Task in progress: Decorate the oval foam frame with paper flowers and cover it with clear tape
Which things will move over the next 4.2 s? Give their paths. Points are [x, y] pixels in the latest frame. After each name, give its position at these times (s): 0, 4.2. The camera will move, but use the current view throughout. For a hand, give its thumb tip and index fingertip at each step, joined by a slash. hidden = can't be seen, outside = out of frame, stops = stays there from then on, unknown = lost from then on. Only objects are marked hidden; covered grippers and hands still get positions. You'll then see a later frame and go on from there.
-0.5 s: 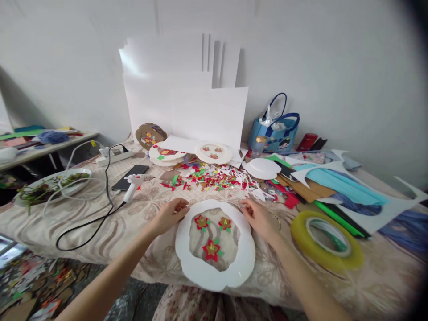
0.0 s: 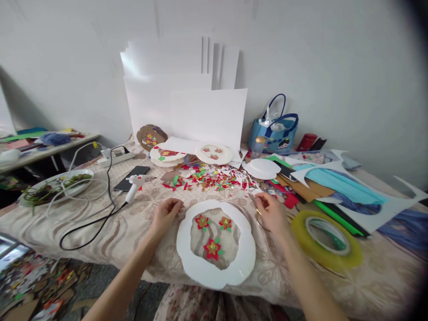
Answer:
right hand: [257, 199]/[254, 199] [339, 230]/[346, 232]

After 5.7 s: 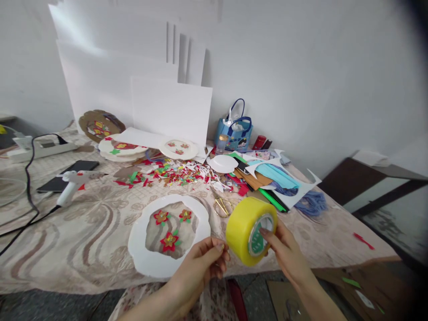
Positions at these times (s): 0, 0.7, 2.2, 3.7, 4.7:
yellowish roll of clear tape: [251, 231] [253, 232] [258, 232] [256, 229] [243, 199]
left hand: [225, 243]/[225, 252] [225, 250]/[220, 258] [234, 244]/[233, 259] [183, 232]/[177, 238] [167, 196]/[162, 199]
right hand: [262, 227]/[260, 218] [262, 227]/[261, 221] [267, 230]/[266, 221] [266, 229]/[263, 211] [248, 204]/[246, 200]

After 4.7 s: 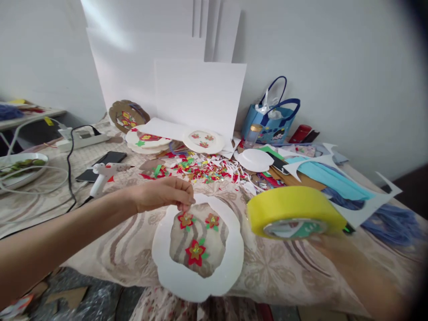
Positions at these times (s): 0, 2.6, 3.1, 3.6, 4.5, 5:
yellowish roll of clear tape: [294, 214] [249, 195] [247, 195] [242, 195] [237, 196] [237, 196]
left hand: [196, 204]/[189, 207] [180, 195]/[172, 196] [180, 196]/[173, 198] [180, 197]/[173, 199] [180, 196]/[171, 199] [187, 195]/[171, 200]
right hand: [304, 224]/[298, 216] [257, 200]/[256, 195] [256, 200]/[255, 195] [251, 200]/[249, 195] [248, 201]/[244, 196] [248, 201]/[244, 196]

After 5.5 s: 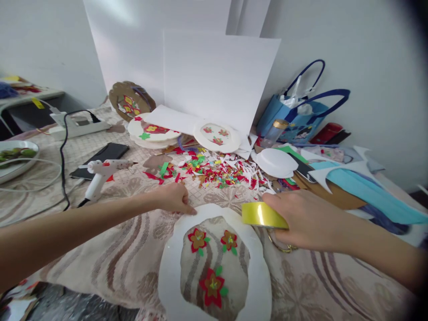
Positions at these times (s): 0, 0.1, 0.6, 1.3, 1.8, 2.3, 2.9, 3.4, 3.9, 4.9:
yellowish roll of clear tape: [265, 215] [265, 215] [265, 217] [266, 220] [268, 222] [268, 224] stops
white oval foam frame with red paper flowers: [214, 266] [214, 266] [214, 266] [214, 266] [214, 266] [214, 266] [214, 266] [213, 265] [215, 270] [215, 275]
left hand: [196, 213]/[181, 211] [196, 214]/[181, 211] [192, 214]/[176, 210] [218, 262]/[221, 220] [180, 257]/[194, 220] [188, 217]/[191, 212] [192, 225]/[188, 203] [193, 226]/[198, 209] [195, 228]/[191, 221] [198, 217]/[195, 208]
right hand: [280, 225]/[275, 217] [280, 225]/[275, 218] [280, 226]/[277, 219] [283, 228]/[279, 222] [282, 232]/[277, 223] [283, 235]/[279, 225] [281, 236]/[278, 226] [282, 237]/[280, 227] [283, 238]/[283, 229] [285, 236]/[278, 225]

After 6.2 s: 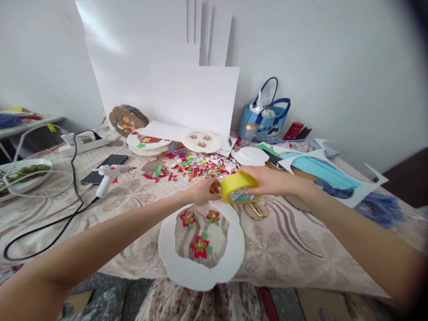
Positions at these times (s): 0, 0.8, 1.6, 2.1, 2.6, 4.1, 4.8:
yellowish roll of clear tape: [239, 188] [239, 187] [240, 186] [241, 183] [238, 178] [235, 182] [234, 182]
gold-handled scissors: [254, 208] [254, 208] [254, 208] [254, 208] [254, 208] [252, 205] [269, 234]
left hand: [219, 198]/[221, 190] [232, 194]/[228, 185] [211, 196]/[218, 194] [215, 201]/[221, 200] [217, 202]/[219, 198] [234, 185]/[225, 182] [233, 182]/[225, 180]
right hand: [244, 194]/[239, 180] [256, 192]/[252, 189] [248, 190]/[246, 173] [250, 185]/[248, 171] [251, 180]/[244, 165] [253, 210]/[256, 204] [271, 243]/[271, 236]

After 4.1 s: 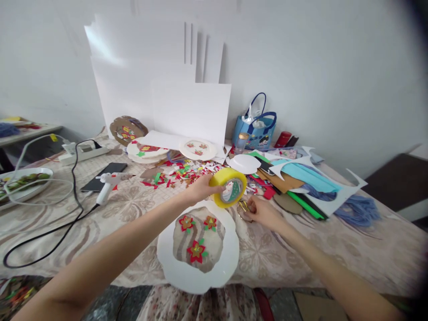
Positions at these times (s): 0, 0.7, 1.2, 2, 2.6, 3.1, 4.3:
gold-handled scissors: [244, 208] [259, 233] [242, 223] [238, 219] [241, 216] [244, 214] [247, 219]
white oval foam frame with red paper flowers: [198, 243] [198, 243] [198, 243] [198, 243] [201, 237] [202, 232] [202, 233]
left hand: [227, 189]/[220, 187] [226, 187]/[219, 185] [227, 187]/[220, 186] [228, 187]/[220, 185] [226, 181]/[219, 181] [225, 180]/[219, 180] [231, 178]/[225, 180]
right hand: [247, 213]/[249, 208] [263, 243]/[263, 237] [244, 232]/[249, 228] [241, 223]/[245, 225] [243, 219]/[246, 220] [244, 217]/[249, 220] [258, 193]/[258, 187]

